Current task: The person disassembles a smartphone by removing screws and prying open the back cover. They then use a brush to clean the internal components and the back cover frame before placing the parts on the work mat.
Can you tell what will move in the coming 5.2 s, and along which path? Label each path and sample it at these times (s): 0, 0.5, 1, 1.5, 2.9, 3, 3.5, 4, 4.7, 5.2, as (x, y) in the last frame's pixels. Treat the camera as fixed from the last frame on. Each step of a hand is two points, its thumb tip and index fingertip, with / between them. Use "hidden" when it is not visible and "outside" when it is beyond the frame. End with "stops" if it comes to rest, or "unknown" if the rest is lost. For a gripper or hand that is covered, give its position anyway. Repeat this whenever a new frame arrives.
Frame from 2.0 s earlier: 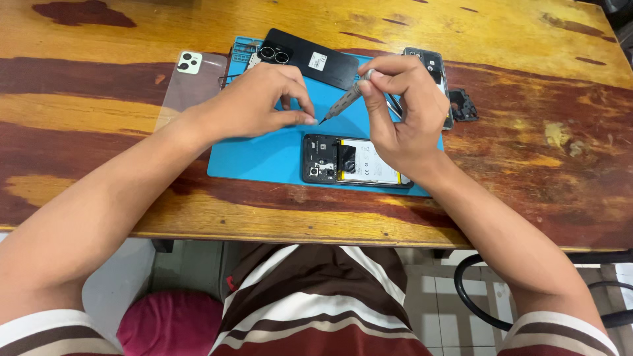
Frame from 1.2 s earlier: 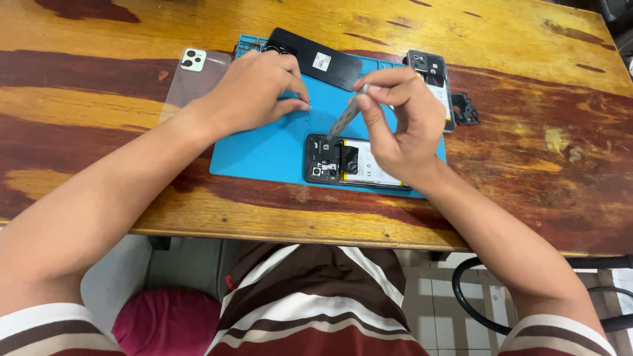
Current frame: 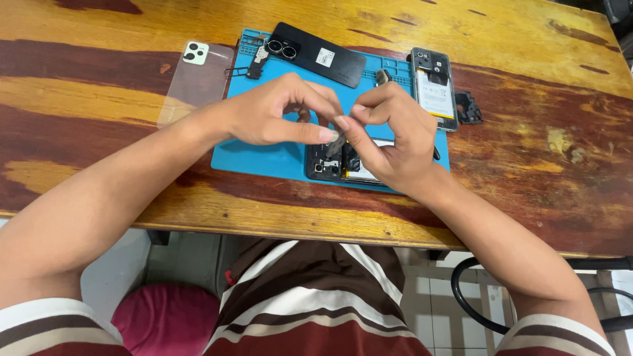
silver precision screwdriver: (336, 144) (332, 149) (334, 149) (335, 148) (352, 114) (352, 114) (349, 113) (343, 119) (346, 119) (363, 99)
left hand: (325, 139)/(337, 137) (339, 144)/(314, 136) (338, 137)/(329, 125) (335, 144)/(333, 126) (309, 104)/(308, 99) (310, 102)/(308, 98) (344, 111)/(358, 108) (348, 110)/(317, 118) (341, 111)/(318, 113) (330, 130)/(333, 115)
right hand: (341, 117)/(366, 119) (333, 129)/(358, 133) (336, 123)/(359, 130) (338, 123)/(361, 127) (362, 86)/(380, 93) (360, 86)/(378, 92) (356, 86)/(374, 89) (349, 98)/(368, 103) (351, 99)/(371, 102) (382, 76)/(403, 87)

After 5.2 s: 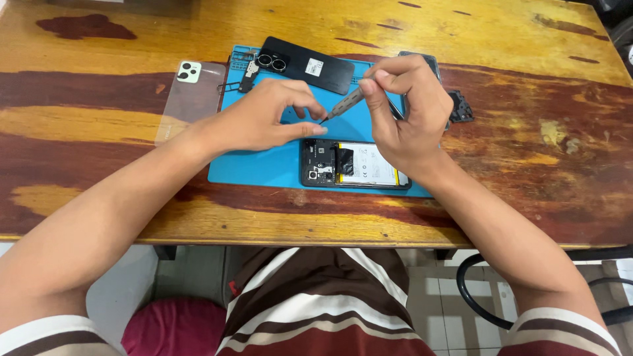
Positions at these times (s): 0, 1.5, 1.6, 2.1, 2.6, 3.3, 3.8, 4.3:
silver precision screwdriver: (347, 102) (330, 116) (329, 116) (320, 113) (320, 110) (318, 114) (318, 116) (339, 84)
left hand: (319, 134)/(322, 120) (322, 132)/(322, 122) (322, 132)/(326, 119) (313, 136)/(311, 120) (311, 132)/(314, 107) (325, 132)/(314, 120) (311, 101)/(300, 107) (310, 118)/(312, 108)
right hand: (364, 79)/(385, 88) (336, 98)/(351, 100) (335, 98)/(350, 99) (329, 106)/(333, 95) (328, 105)/(332, 97) (325, 119)/(328, 110) (332, 102)/(339, 96) (362, 72)/(370, 67)

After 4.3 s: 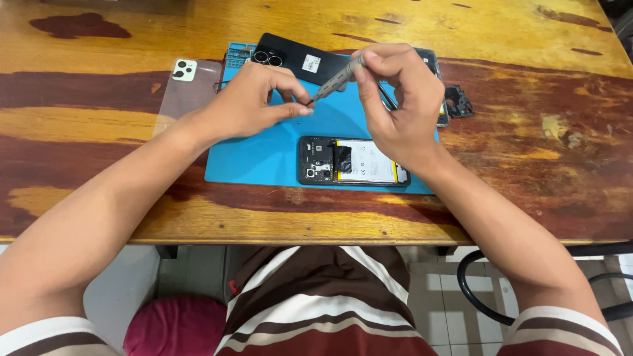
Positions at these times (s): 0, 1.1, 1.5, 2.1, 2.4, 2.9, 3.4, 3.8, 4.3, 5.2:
silver precision screwdriver: (336, 81) (377, 72) (370, 60) (407, 76) (405, 82) (408, 80) (407, 82) (404, 84) stops
small black plastic phone component: (240, 71) (240, 71) (240, 71) (240, 71) (240, 71) (232, 69) (297, 92) (296, 100) (294, 110) (289, 118)
left hand: (307, 116)/(309, 106) (289, 90)/(288, 88) (269, 52)/(267, 53) (261, 69)/(262, 68) (244, 67)/(218, 70) (236, 80)/(230, 67) (282, 98)/(281, 94) (284, 112)/(282, 101) (279, 129)/(277, 109) (272, 140)/(271, 118)
right hand: (359, 69)/(367, 64) (388, 41)/(394, 29) (391, 42)/(400, 39) (385, 79)/(395, 72) (382, 93)/(401, 90) (385, 91)/(399, 89) (383, 91)/(397, 89) (383, 93)/(395, 89) (382, 95)/(395, 89) (381, 98)/(394, 92)

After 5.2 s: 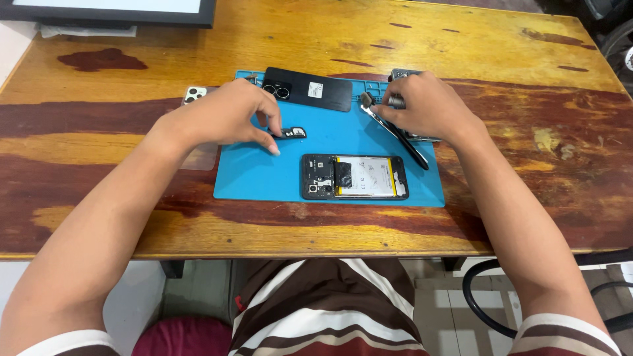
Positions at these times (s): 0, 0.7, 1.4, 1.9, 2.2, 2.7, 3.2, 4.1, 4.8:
silver precision screwdriver: (396, 101) (394, 105) (424, 147) (469, 212) (479, 215) (500, 227) (505, 228) (353, 122) (346, 125)
opened black smartphone with exposed battery: (354, 177) (354, 177) (354, 177) (354, 177) (356, 179) (312, 175) (288, 172) stops
small black plastic phone component: (289, 133) (243, 72) (240, 77) stops
left hand: (275, 155)/(274, 135) (253, 99)/(237, 78) (273, 110)/(249, 88) (306, 126)/(284, 104) (345, 213)/(345, 144) (290, 206)/(302, 151) (281, 199)/(278, 143) (284, 199)/(286, 144) (302, 182)/(295, 149)
right hand: (377, 113)/(389, 106) (374, 117)/(389, 110) (428, 280)/(442, 271) (453, 304)/(482, 303) (458, 311)/(493, 314) (490, 276)/(496, 297) (498, 256)/(499, 276) (346, 131)/(348, 119) (339, 134)/(336, 119)

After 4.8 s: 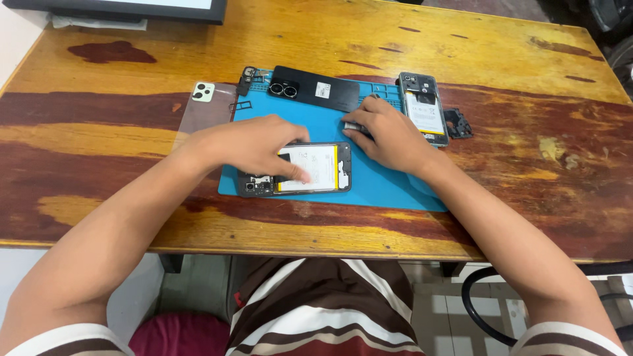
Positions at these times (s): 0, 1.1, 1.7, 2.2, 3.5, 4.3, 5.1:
opened black smartphone with exposed battery: (295, 169) (303, 117) (298, 104) (307, 110) (300, 108) (295, 104) (343, 111)
black-handled cleaning brush: (376, 97) (376, 97) (411, 153) (397, 113) (435, 159) stops
small thin metal pry tool: hidden hidden hidden hidden (335, 122) (343, 115) (345, 155)
left hand: (310, 181)/(304, 148) (305, 72)/(303, 118) (288, 78)/(309, 101) (279, 81)/(338, 88) (273, 67)/(316, 87) (261, 65)/(306, 82) (279, 85)/(326, 114)
right hand: (347, 135)/(344, 120) (378, 121)/(380, 107) (382, 124)/(384, 115) (377, 106)/(380, 101) (336, 128)/(331, 131) (348, 126)/(341, 133) (336, 148)/(341, 128)

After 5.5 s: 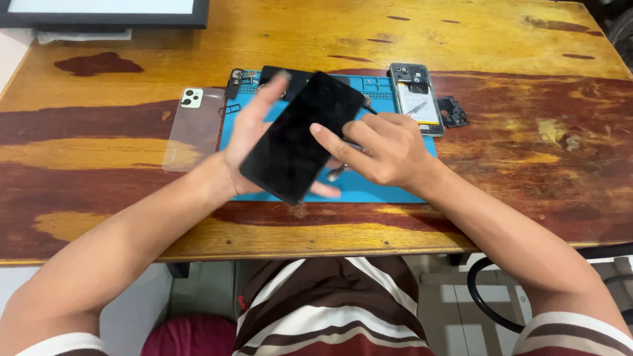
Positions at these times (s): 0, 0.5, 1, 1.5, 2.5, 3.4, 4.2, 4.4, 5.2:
opened black smartphone with exposed battery: (302, 136) (260, 94) (321, 125) stops
small thin metal pry tool: (335, 174) (341, 138) (347, 100) (345, 102) (348, 101) (343, 104) (345, 101) (344, 101) (348, 109)
left hand: (280, 67)/(351, 108) (278, 105)/(281, 80) (318, 118)/(324, 104) (320, 119)/(324, 107) (322, 128)/(331, 99) (322, 123)/(331, 118) (321, 116)/(335, 111) (321, 116)/(334, 114) (324, 124)/(335, 113)
right hand: (333, 152)/(314, 124) (331, 154)/(319, 121) (355, 111)/(342, 110) (351, 113)/(341, 118) (349, 114)/(350, 123) (305, 158)/(348, 87) (348, 108)/(339, 126) (348, 108)/(338, 128) (344, 116)/(348, 131)

